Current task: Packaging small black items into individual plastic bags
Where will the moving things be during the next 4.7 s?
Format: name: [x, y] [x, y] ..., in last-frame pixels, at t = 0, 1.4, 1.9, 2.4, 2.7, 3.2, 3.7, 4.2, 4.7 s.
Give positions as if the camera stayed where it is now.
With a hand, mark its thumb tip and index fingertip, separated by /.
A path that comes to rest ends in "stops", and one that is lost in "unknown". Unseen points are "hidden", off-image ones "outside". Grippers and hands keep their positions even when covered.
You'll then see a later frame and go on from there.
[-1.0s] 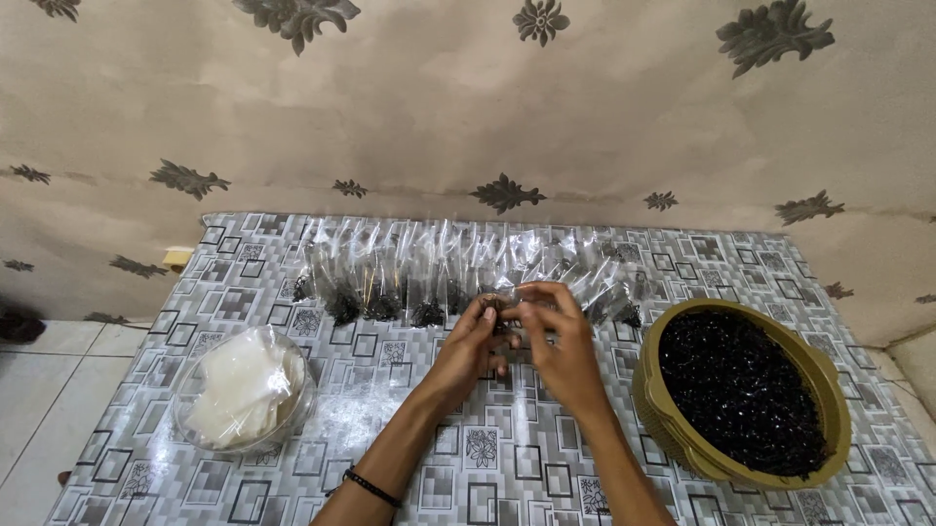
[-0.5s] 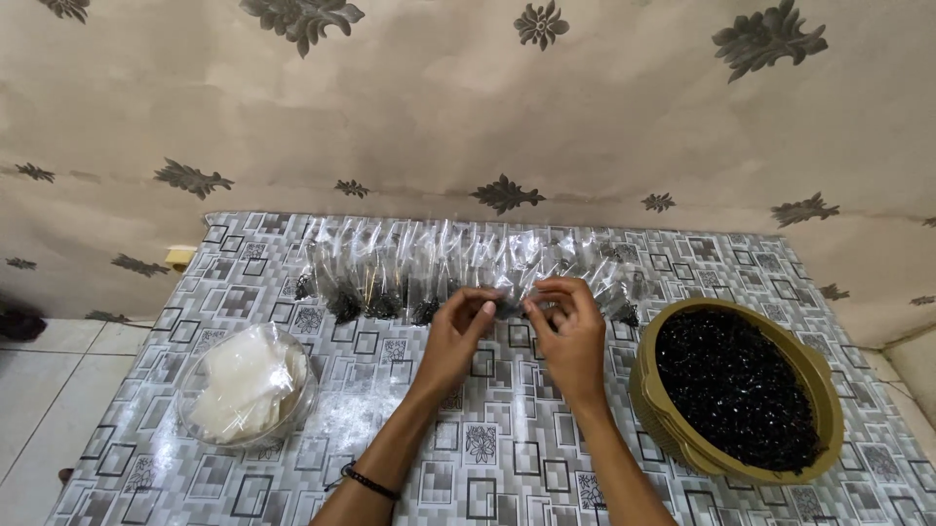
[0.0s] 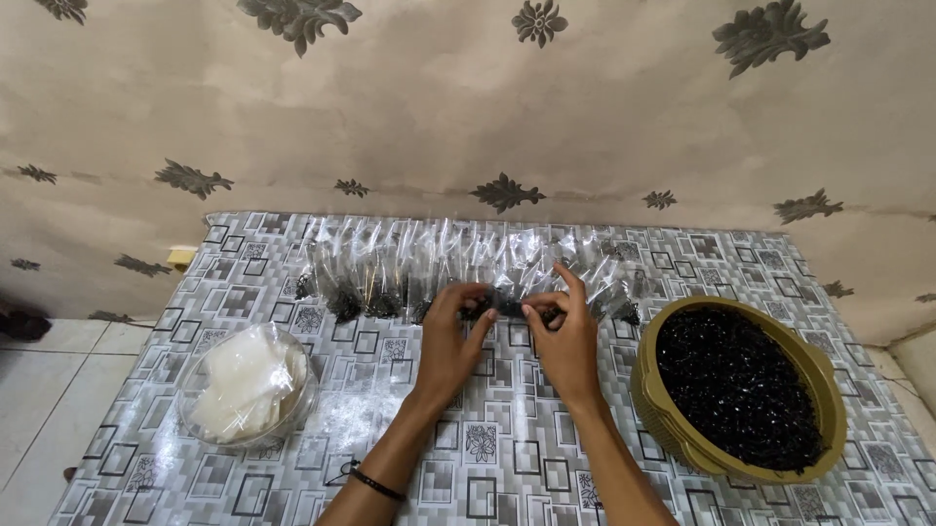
empty clear plastic bag: hidden hidden hidden hidden hidden [240, 373] [507, 305] [508, 302] [498, 312]
right hand: [526, 309]/[552, 265] [554, 286]/[546, 277] [554, 286]/[547, 275] [553, 284]/[546, 272] [557, 285]/[550, 275] [557, 285]/[550, 275] [524, 307]/[513, 301] [530, 291]/[534, 289] [494, 312]/[505, 302]

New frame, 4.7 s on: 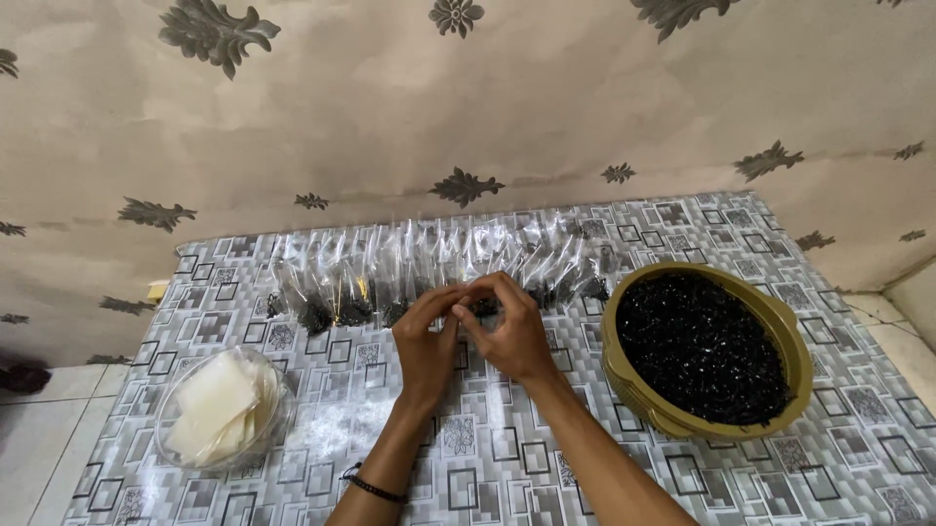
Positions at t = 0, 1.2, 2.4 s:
left hand: [463, 298]/[467, 294] [470, 294]/[467, 289] [469, 328]/[470, 264]
right hand: [454, 304]/[466, 293] [469, 293]/[460, 276] [481, 305]/[473, 298]

